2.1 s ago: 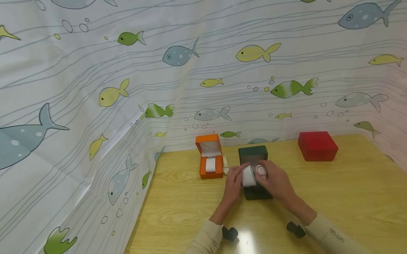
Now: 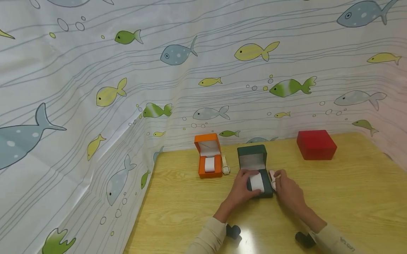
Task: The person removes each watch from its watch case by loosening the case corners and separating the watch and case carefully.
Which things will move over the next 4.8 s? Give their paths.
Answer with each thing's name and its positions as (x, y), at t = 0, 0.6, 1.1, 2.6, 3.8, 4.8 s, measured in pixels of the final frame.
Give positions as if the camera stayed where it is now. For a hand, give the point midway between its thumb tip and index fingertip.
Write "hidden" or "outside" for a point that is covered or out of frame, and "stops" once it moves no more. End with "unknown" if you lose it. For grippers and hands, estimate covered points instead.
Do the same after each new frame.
dark green watch case: (255, 171) (255, 171) (253, 168) (250, 152) stops
pink strap watch: (273, 181) (273, 183) (273, 180) (267, 166) stops
white watch cushion: (257, 183) (257, 183) (254, 179) (250, 162) stops
left hand: (257, 182) (258, 185) (254, 184) (247, 170) (249, 174) (249, 174)
right hand: (274, 178) (274, 182) (273, 180) (267, 168) (308, 146) (307, 146)

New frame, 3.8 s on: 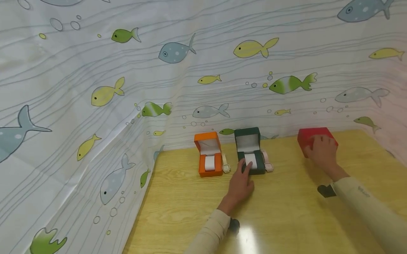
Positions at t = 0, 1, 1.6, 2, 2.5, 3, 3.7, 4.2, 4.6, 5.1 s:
red watch case: (317, 141) (316, 142) (315, 145) (311, 150) (304, 158) (301, 162) (294, 173) (291, 179) (289, 185) (287, 185)
left hand: (249, 172) (249, 172) (249, 172) (249, 172) (249, 172) (250, 173) (257, 175) (269, 184) (274, 187) (273, 187)
right hand: (309, 144) (308, 144) (307, 146) (297, 145) (290, 155) (288, 159) (281, 163) (277, 167) (272, 173) (270, 174)

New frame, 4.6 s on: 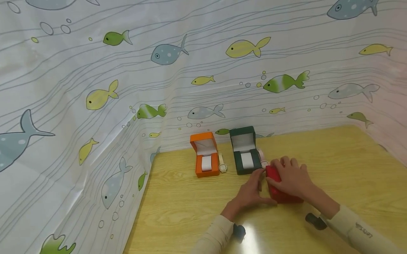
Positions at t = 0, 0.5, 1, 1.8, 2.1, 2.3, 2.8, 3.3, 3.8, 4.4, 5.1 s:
red watch case: (284, 184) (282, 184) (282, 184) (283, 183) (283, 182) (283, 182) (283, 182) (281, 181) (281, 180) (281, 178) (280, 175)
right hand: (268, 173) (265, 173) (269, 177) (277, 184) (281, 184) (282, 183) (281, 179) (280, 170) (279, 163) (282, 156) (280, 151)

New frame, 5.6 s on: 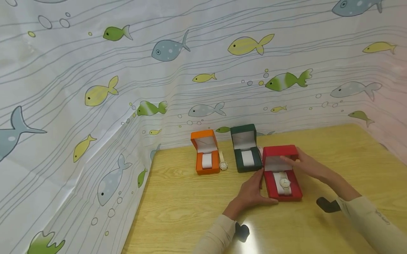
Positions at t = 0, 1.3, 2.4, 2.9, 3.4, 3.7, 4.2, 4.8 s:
cream strap watch: (285, 183) hidden hidden hidden (278, 176) (276, 177) (273, 178) (271, 174)
white watch cushion: (281, 183) (278, 179) (279, 178) (278, 177) (272, 172) (270, 173) (268, 174) (264, 173)
left hand: (270, 184) (269, 183) (269, 183) (269, 182) (268, 184) (260, 178) (262, 170) (258, 170)
right hand: (281, 154) (279, 179) (278, 178) (278, 178) (269, 171) (265, 172) (263, 174) (265, 177)

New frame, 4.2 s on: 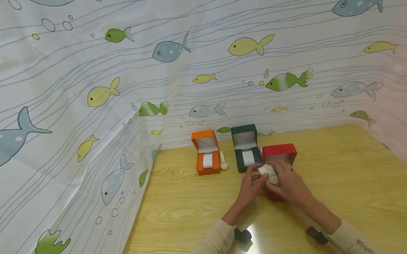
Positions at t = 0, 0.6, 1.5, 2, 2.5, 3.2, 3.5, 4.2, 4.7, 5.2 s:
cream strap watch: (273, 178) (271, 174) (270, 176) (279, 171) (289, 169) (310, 168) (315, 168) (310, 175) (306, 181) (304, 183)
white watch cushion: (268, 174) (264, 173) (262, 177) (261, 175) (266, 173) (280, 180) (283, 182) stops
left hand: (262, 170) (258, 170) (256, 172) (254, 167) (264, 171) (277, 180) (280, 182) (281, 182) (284, 183) (285, 185)
right hand: (263, 174) (266, 176) (266, 178) (274, 173) (284, 170) (306, 166) (310, 165) (305, 174) (300, 182) (300, 184)

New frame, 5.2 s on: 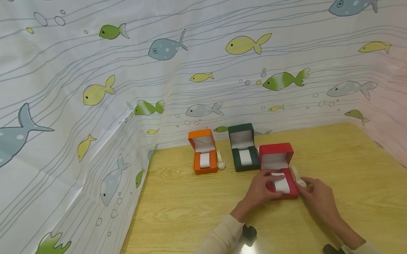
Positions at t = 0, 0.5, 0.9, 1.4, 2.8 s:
red watch case: (278, 170) (278, 170) (281, 169) (287, 162) (286, 145)
cream strap watch: (300, 182) (302, 182) (305, 182) (311, 174) (306, 156)
white watch cushion: (281, 183) (281, 184) (284, 182) (289, 175) (287, 157)
left hand: (282, 185) (280, 187) (279, 187) (283, 180) (282, 166)
right hand: (296, 183) (297, 184) (301, 183) (306, 175) (304, 156)

